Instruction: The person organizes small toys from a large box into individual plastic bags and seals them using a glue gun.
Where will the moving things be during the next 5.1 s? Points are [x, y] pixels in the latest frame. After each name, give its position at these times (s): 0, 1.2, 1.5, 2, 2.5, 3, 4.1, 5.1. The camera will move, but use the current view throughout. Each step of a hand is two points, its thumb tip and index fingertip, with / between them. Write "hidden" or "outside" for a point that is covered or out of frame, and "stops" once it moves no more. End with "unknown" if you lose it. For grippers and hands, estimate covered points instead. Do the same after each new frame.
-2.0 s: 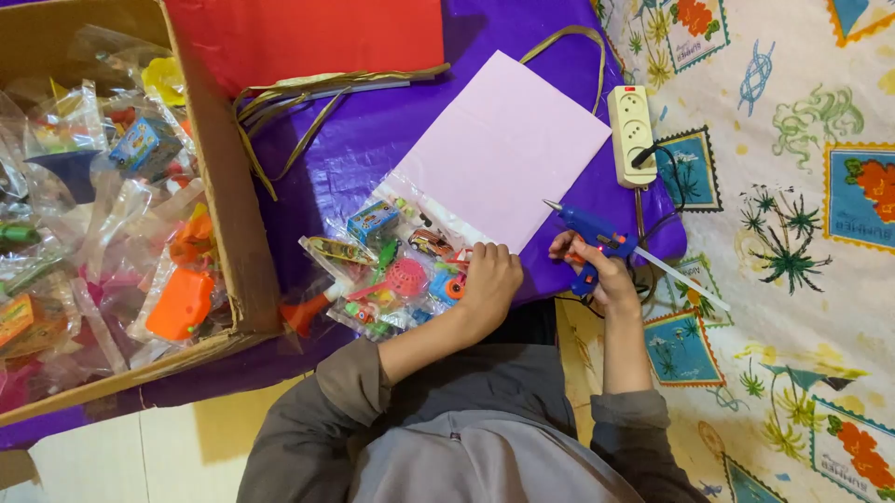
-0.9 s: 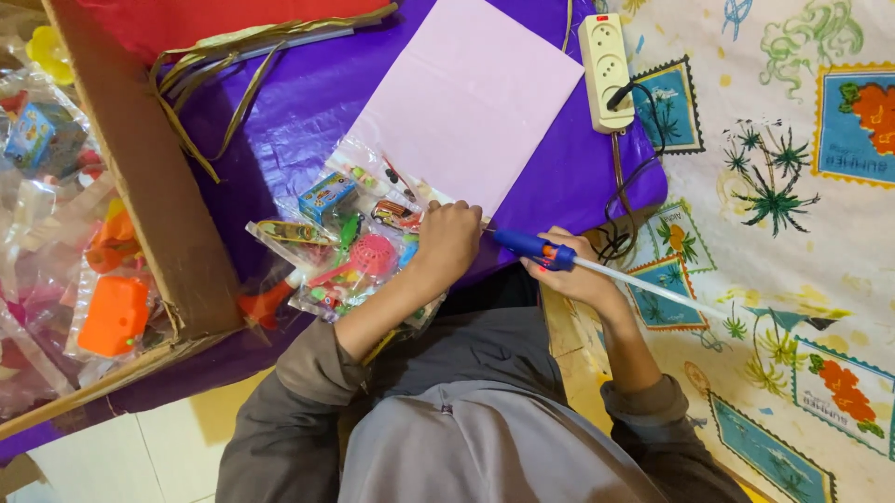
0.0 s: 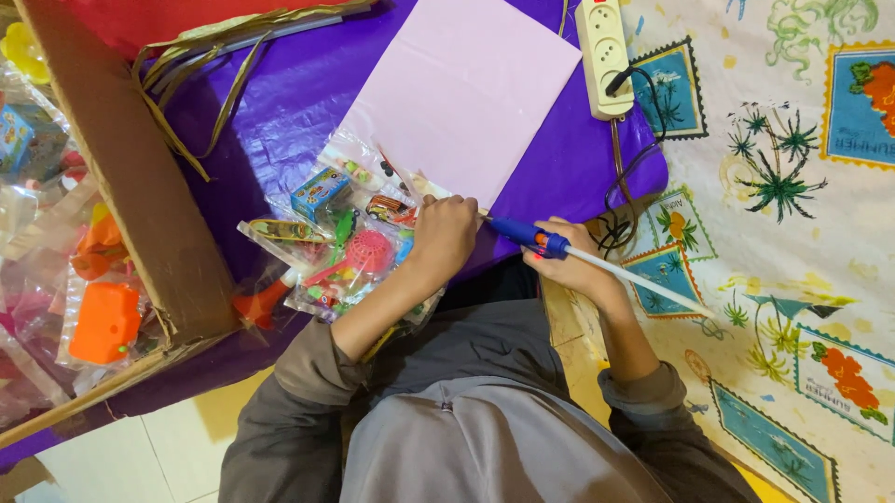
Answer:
blue hot glue gun: [530, 238] [529, 236] [544, 207] [560, 205] [549, 207] [522, 184] [527, 149] [527, 149]
bagged red toy skateboard with small figure: [401, 182] [414, 221] [417, 222] [420, 223] [429, 223] [431, 222] [428, 212] [403, 203]
left hand: [471, 216]/[469, 217] [468, 226]/[477, 213] [472, 229]/[479, 217] [472, 233]/[480, 210] [480, 242]/[489, 212] [488, 249]/[507, 211] [398, 190]/[388, 187] [453, 196]/[453, 189]
right hand: [523, 253]/[544, 257] [527, 253]/[530, 236] [536, 230]/[538, 243] [543, 217]/[549, 221] [535, 222]/[545, 219] [555, 190]/[533, 176] [480, 204]/[456, 191] [485, 208]/[477, 197]

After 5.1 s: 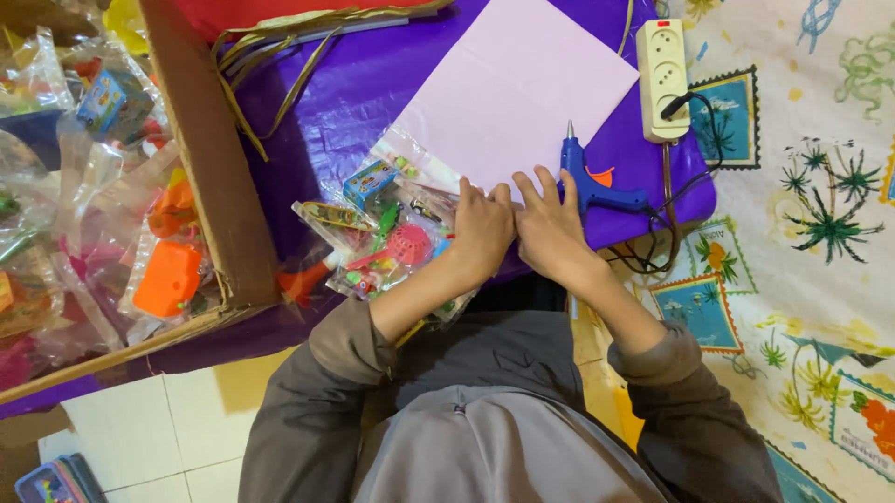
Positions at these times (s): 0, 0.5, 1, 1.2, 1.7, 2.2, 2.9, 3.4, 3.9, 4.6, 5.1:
bagged red toy skateboard with small figure: [447, 217] [444, 216] [468, 226] [478, 231] [459, 227] [457, 221] [466, 225] [463, 221] [468, 227] [459, 168] [456, 222]
left hand: [497, 214]/[497, 207] [502, 214]/[498, 209] [526, 218]/[500, 191] [507, 200]/[485, 185] [437, 176]/[435, 172] [401, 180]/[391, 179] [393, 199]/[386, 189] [411, 212]/[396, 195] stops
right hand: [528, 229]/[521, 218] [537, 240]/[518, 218] [529, 245]/[522, 228] [506, 265]/[507, 229] [499, 215]/[476, 195] [496, 206]/[482, 202] [490, 206]/[466, 195] [484, 200]/[469, 197] [507, 214]/[482, 204] [503, 227]/[492, 190] [484, 218]/[456, 202]

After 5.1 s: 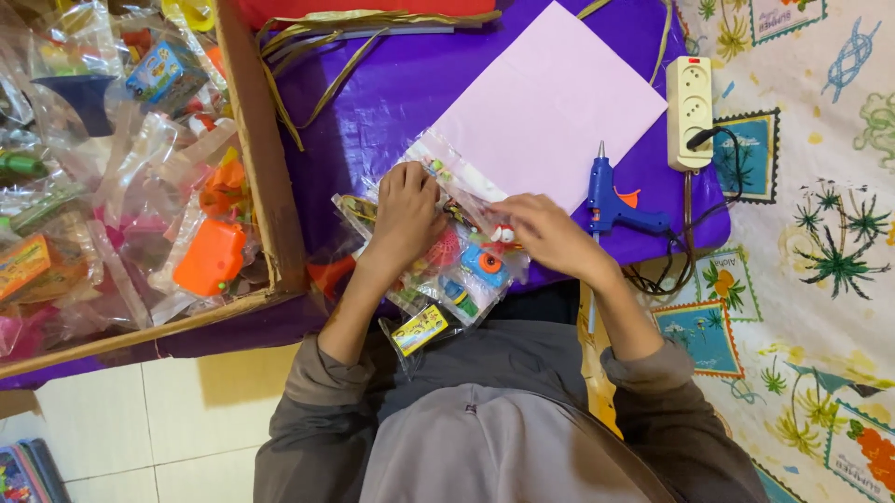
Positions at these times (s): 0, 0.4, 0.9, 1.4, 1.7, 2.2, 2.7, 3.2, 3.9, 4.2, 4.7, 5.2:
cardboard box of bagged toys: [137, 165] [137, 165] [137, 165] [137, 165] [137, 165] [137, 165] [137, 165] [137, 165] [46, 169] [68, 185] [83, 197] [67, 199]
bagged red toy skateboard with small figure: [492, 229] [501, 235] [522, 239] [521, 237] [508, 232] [503, 230] [505, 231] [507, 232] [507, 249] stops
bagged flat orange toy: [210, 257] [210, 257] [210, 257] [210, 257] [210, 257] [210, 257] [210, 257] [210, 257] [210, 257] [210, 257] [188, 260] [176, 265]
bagged orange and yellow toy: [224, 184] [224, 184] [224, 184] [224, 184] [224, 184] [224, 184] [224, 184] [224, 184] [224, 184] [224, 184] [166, 159] [139, 157]
left hand: [445, 221]/[431, 204] [428, 194]/[425, 182] [522, 198]/[515, 197] [512, 215]/[510, 208] [508, 192]/[501, 189] [428, 246]/[419, 212] [438, 267]/[418, 218] [422, 268]/[406, 224] [125, 327]/[129, 318] [167, 298]/[186, 316] [170, 339]/[195, 330] [180, 347]/[197, 320]
right hand: [519, 228]/[492, 210] [545, 220]/[519, 208] [545, 234]/[535, 229] [540, 231]/[531, 231] [540, 234]/[530, 228] [540, 234]/[526, 227] [537, 234]/[529, 225] [538, 233]/[530, 224] [509, 195]/[493, 161] [371, 220]/[339, 214] [227, 224]/[178, 214] [204, 292]/[140, 301]

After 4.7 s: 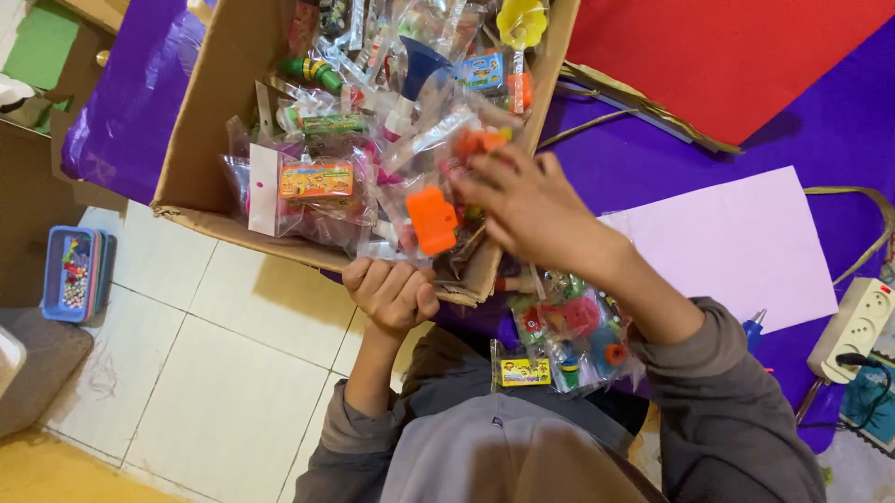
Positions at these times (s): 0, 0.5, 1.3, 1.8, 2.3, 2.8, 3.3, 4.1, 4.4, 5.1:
cardboard box of bagged toys: [375, 126] [368, 124] [364, 117] [368, 109] [354, 106] [355, 95] [360, 97] [469, 194] stops
clear bag with small pastel toys: hidden hidden hidden hidden hidden [445, 101] [576, 108] [662, 321] [671, 351] [718, 395]
bagged flat orange toy: [432, 219] [431, 221] [446, 231] stops
bagged orange and yellow toy: [482, 142] [485, 138] [473, 163] [467, 175] [477, 172] stops
left hand: [432, 287]/[426, 282] [430, 296]/[433, 276] [429, 223]/[435, 223] [431, 226]/[430, 236] [419, 226]/[413, 235] [423, 226]/[416, 229] [441, 228]/[436, 232] [657, 338]/[637, 343] [671, 370]/[645, 375] [741, 377]/[750, 365]
right hand: [493, 213]/[459, 185] [460, 260]/[417, 243] [478, 144]/[470, 89] [475, 172]/[471, 162] [492, 37]/outside [448, 114]/[437, 98] [607, 85]/[605, 21] [677, 312]/[662, 275] [667, 366]/[666, 313] [739, 404]/[746, 364]

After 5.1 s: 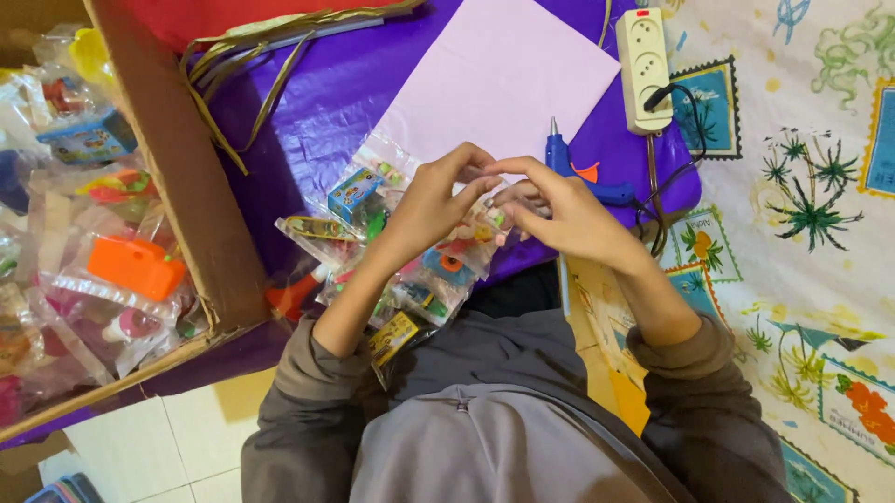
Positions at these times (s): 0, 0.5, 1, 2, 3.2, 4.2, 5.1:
blue hot glue gun: [561, 162] [555, 167] [558, 183] [529, 187] stops
clear bag with small pastel toys: [489, 217] [416, 157] [446, 232] hidden hidden hidden hidden
left hand: [495, 186]/[494, 169] [369, 122]/[372, 102] [434, 170]/[444, 151] [498, 235]/[489, 218] stops
right hand: [512, 210]/[488, 171] [591, 203]/[569, 152] [560, 209]/[556, 181] [541, 205]/[535, 192] stops

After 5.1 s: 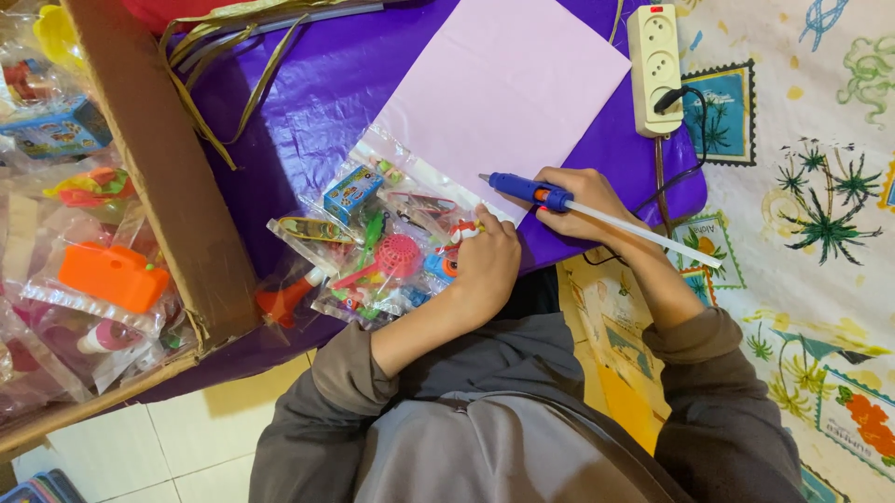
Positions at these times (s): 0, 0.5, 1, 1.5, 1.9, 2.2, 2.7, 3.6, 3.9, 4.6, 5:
blue hot glue gun: [531, 191] [531, 203] [532, 216] [593, 186] [566, 188] [555, 173] [528, 179] [519, 184] stops
clear bag with small pastel toys: hidden hidden hidden [498, 285] [511, 237] [506, 214] [494, 213] stops
left hand: [499, 240]/[495, 227] [501, 239]/[497, 227] [500, 239]/[496, 226] [503, 239]/[504, 206] [491, 206]/[496, 156] [476, 190]/[485, 162] [454, 204]/[466, 187] [452, 213]/[463, 189] stops
right hand: [543, 209]/[539, 198] [543, 214]/[540, 196] [544, 216]/[541, 201] [576, 210]/[570, 198] [534, 219]/[547, 198] [530, 201]/[542, 183] [525, 201]/[530, 183] [532, 215]/[523, 185] [524, 208]/[521, 186] [527, 205]/[525, 182] [520, 204]/[525, 185]

